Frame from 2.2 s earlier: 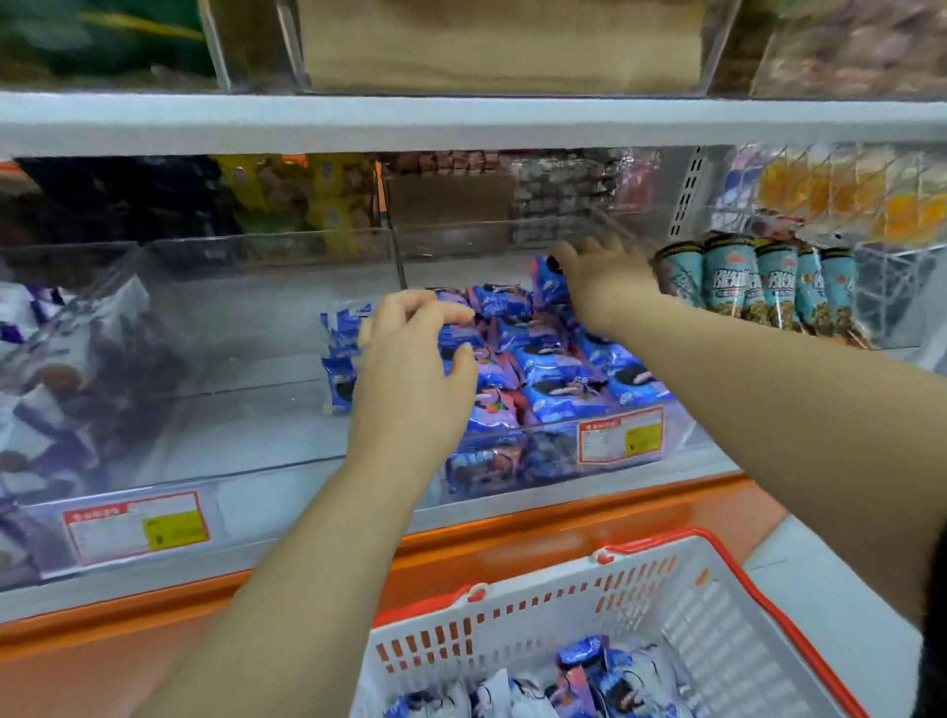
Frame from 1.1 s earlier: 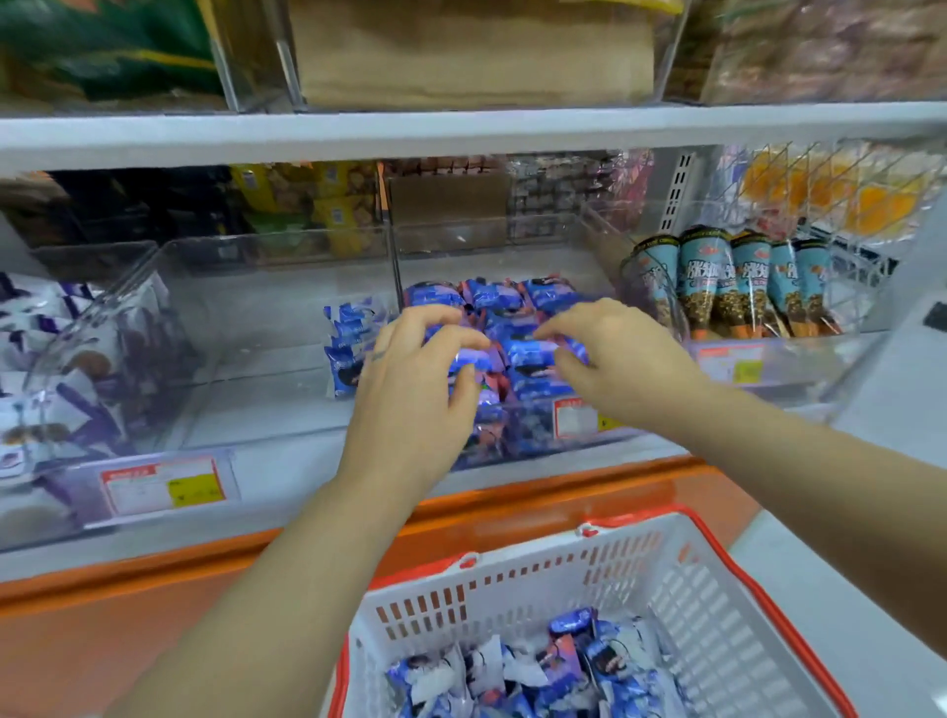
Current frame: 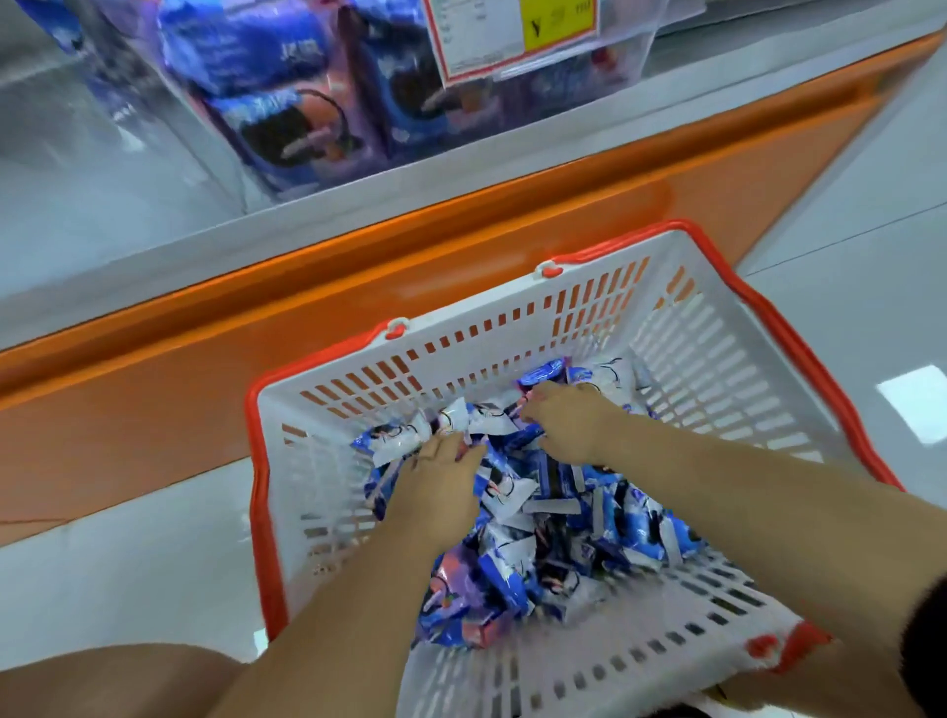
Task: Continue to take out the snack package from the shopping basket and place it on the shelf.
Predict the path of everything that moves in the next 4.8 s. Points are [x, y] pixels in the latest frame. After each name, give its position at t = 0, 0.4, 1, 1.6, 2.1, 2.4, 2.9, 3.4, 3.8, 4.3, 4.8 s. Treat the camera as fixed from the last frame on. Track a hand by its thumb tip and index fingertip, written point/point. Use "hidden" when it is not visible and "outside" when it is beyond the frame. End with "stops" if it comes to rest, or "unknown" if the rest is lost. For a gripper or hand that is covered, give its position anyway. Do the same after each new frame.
blue and pink Oreo pack: hidden hidden [565, 316] outside outside outside outside outside outside stops
left hand: [469, 493]/[481, 435] [472, 491]/[484, 437] [543, 263]/[551, 318] outside outside outside outside outside outside outside [442, 118]/[482, 71]
right hand: [547, 441]/[527, 416] [544, 434]/[521, 401] [591, 352]/[551, 267] outside outside outside outside outside outside outside [542, 117]/[503, 116]

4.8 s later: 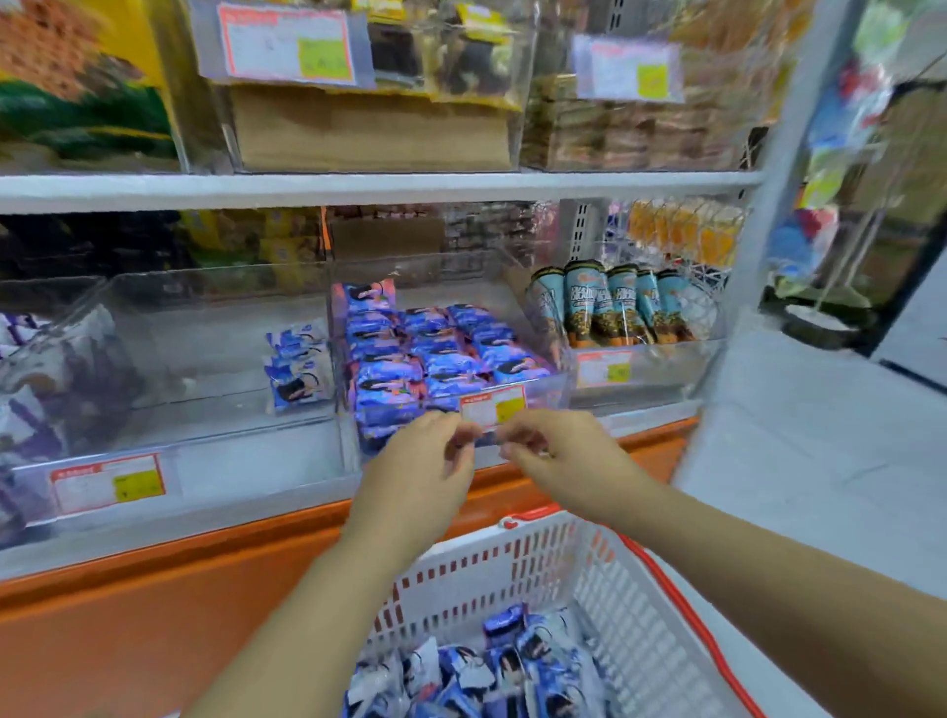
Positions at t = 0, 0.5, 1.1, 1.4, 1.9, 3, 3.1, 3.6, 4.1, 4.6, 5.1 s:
blue and pink Oreo pack: hidden hidden outside outside outside [421, 317] [425, 304] [411, 278] [415, 302] stops
left hand: [467, 450]/[484, 434] [464, 669]/[467, 661] outside outside outside [420, 311]/[404, 276] [398, 303]/[393, 272] [372, 312]/[388, 301] [367, 312]/[389, 304] [365, 315]/[387, 303] [412, 346]/[427, 332]
right hand: [507, 453]/[491, 450] [525, 666]/[517, 667] outside outside outside/[469, 686] [430, 345]/[418, 290] [437, 329]/[430, 282] [435, 291]/[417, 261] [438, 304]/[418, 287] [435, 313]/[411, 293] [444, 352]/[425, 356]

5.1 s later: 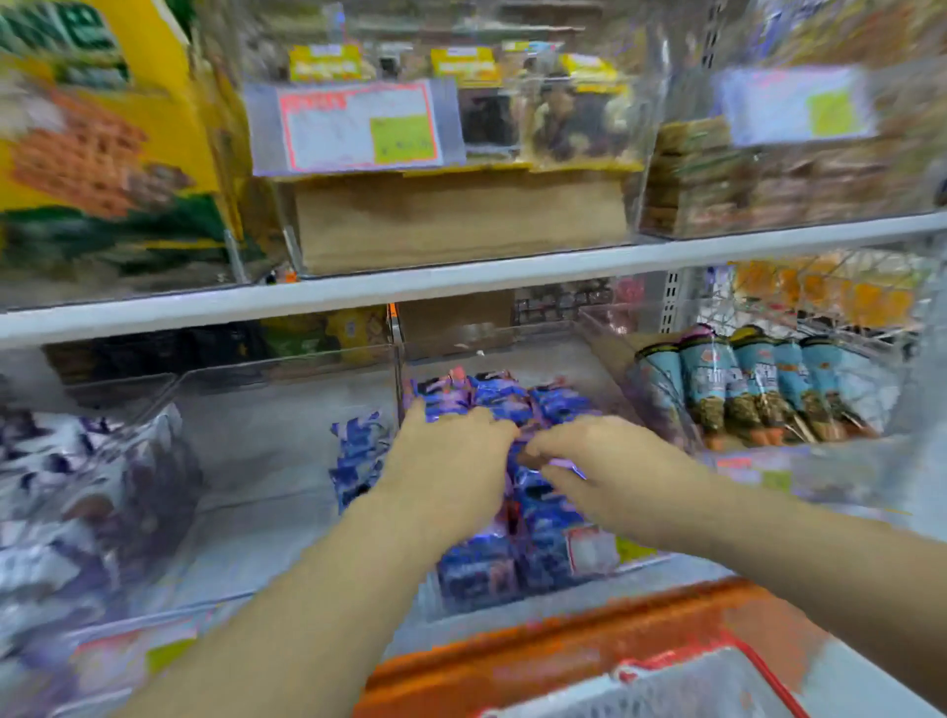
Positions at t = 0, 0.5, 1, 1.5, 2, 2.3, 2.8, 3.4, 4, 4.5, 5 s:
blue and pink Oreo pack: hidden outside outside outside outside [702, 548] [554, 361] [555, 367] [562, 382] [549, 378] [549, 378]
left hand: [499, 457]/[515, 434] outside outside outside [634, 663]/[636, 611] [676, 567]/[647, 468] [544, 389]/[529, 354] [530, 382]/[537, 357] [570, 391]/[556, 369] [617, 461]/[614, 434] outside
right hand: [542, 467]/[515, 469] outside outside outside outside [654, 487]/[627, 498] [654, 409]/[636, 397] [635, 396]/[619, 389] [637, 396]/[621, 396] [692, 478]/[681, 476] outside

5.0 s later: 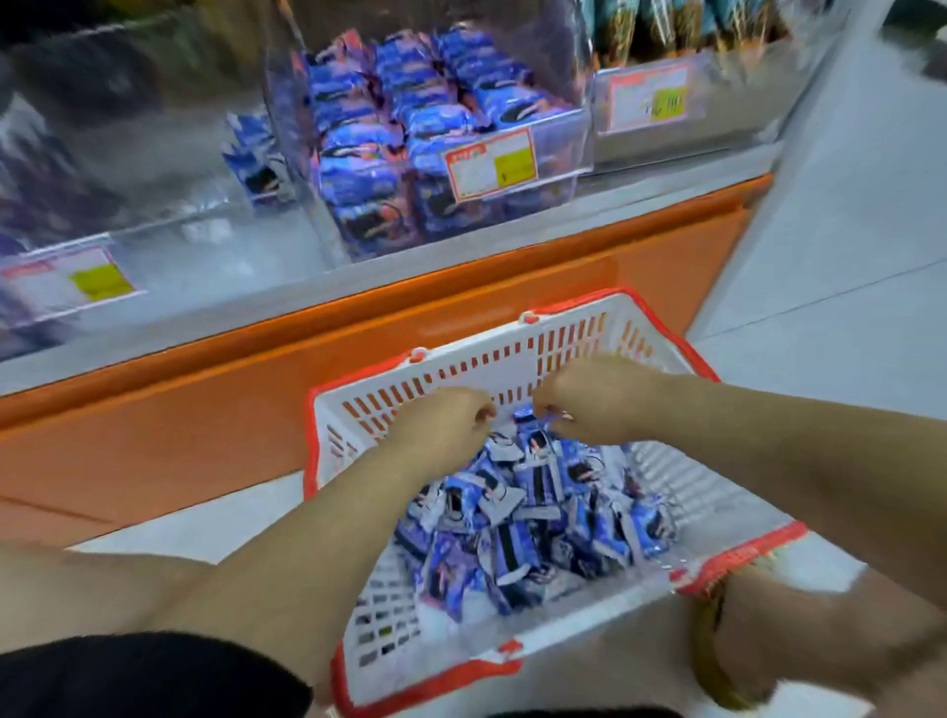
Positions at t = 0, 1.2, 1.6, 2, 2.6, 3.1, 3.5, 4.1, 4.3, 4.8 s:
blue and white Oreo pack: hidden [505, 496] [513, 425] [460, 282] [139, 109] [271, 185] [275, 187] [263, 193] stops
left hand: [486, 419]/[494, 412] [479, 514]/[495, 465] [499, 450]/[506, 398] [473, 322]/[439, 230] [126, 128]/[105, 92] [291, 218]/[276, 206] [269, 207]/[265, 188] [212, 180]/[218, 161] [341, 403]/[361, 384] [354, 501]/[344, 510]
right hand: [547, 418]/[539, 416] [522, 514]/[513, 502] [503, 438]/[507, 404] [465, 318]/[471, 280] [218, 82]/[187, 39] [242, 127]/[222, 130] [265, 136]/[236, 142] [330, 208]/[316, 207] [415, 377]/[409, 373] [446, 516]/[435, 493]

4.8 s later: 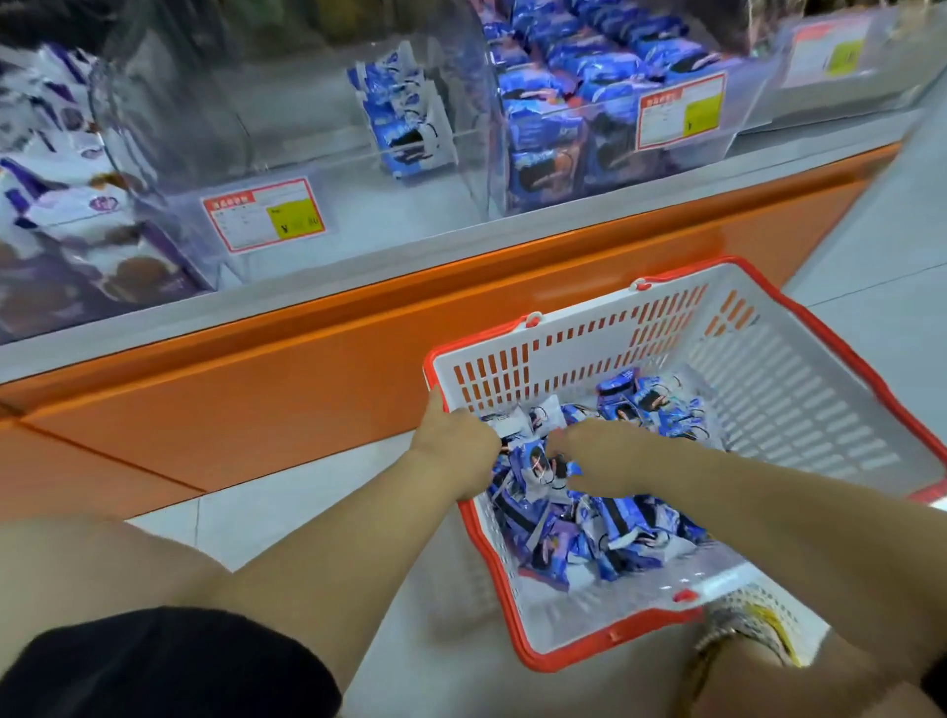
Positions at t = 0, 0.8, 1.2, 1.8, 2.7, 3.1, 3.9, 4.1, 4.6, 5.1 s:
white shopping basket with red rim: [658, 459] [578, 482] [570, 455] stops
blue and white Oreo pack: [539, 468] [470, 475] [477, 324] [400, 77] [415, 153] [423, 161] stops
blue and white Oreo pack: hidden hidden hidden hidden hidden [493, 492] [489, 493] [488, 434] [527, 298] [446, 37]
left hand: [477, 461]/[468, 470] [425, 455]/[425, 445] [477, 325]/[476, 315] [339, 71]/[341, 44] [361, 138]/[382, 122] [501, 300]/[515, 285] [461, 493]/[481, 473] [488, 455]/[483, 413] [515, 263]/[513, 291] [403, 57]/[425, 47]
right hand: [567, 478]/[547, 457] [472, 510]/[465, 462] [490, 379]/[453, 235] [405, 79]/[391, 33] [425, 110]/[400, 96] [566, 397]/[555, 393] [509, 480]/[530, 496] [507, 450]/[512, 457] [529, 235]/[536, 237] [495, 77]/[545, 86]

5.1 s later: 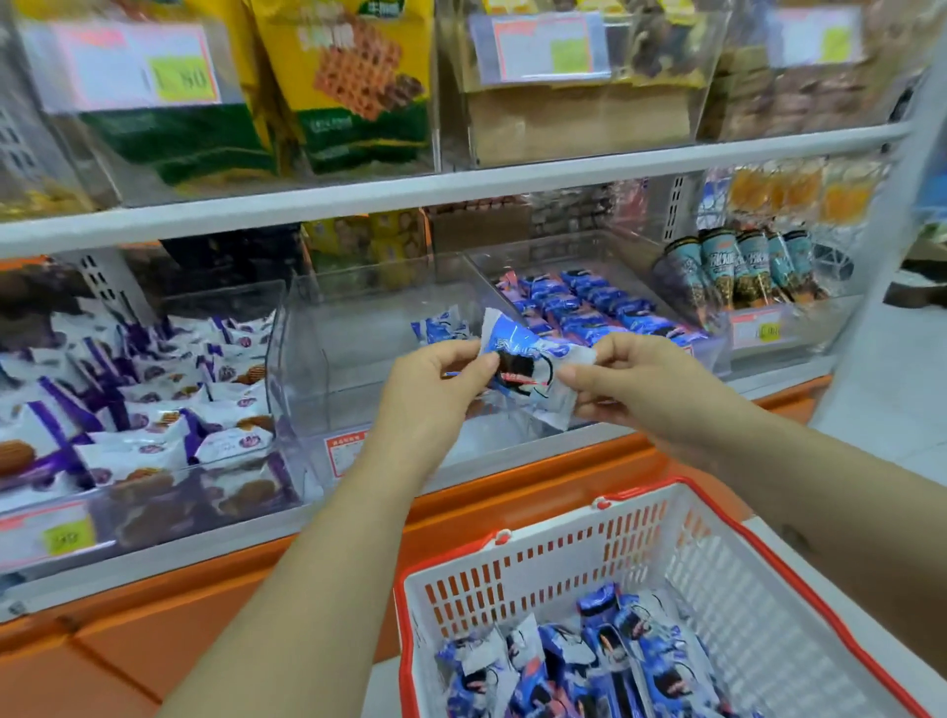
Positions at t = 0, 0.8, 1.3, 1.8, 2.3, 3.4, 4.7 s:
blue and white Oreo pack: [533, 369] [434, 321] [460, 385] [464, 399] [470, 408] [470, 408] hidden
blue and white Oreo pack: hidden hidden hidden hidden hidden [633, 621] [461, 391]
left hand: [489, 357]/[503, 352] [436, 330]/[428, 319] [410, 397]/[411, 371] [401, 395]/[405, 370] [403, 389]/[413, 367] [544, 606]/[547, 575] [428, 395]/[437, 382]
right hand: [555, 378]/[585, 379] [445, 330]/[442, 297] [477, 381]/[467, 373] [483, 377]/[465, 384] [466, 373]/[452, 358] [672, 672]/[645, 651] [468, 398]/[458, 388]

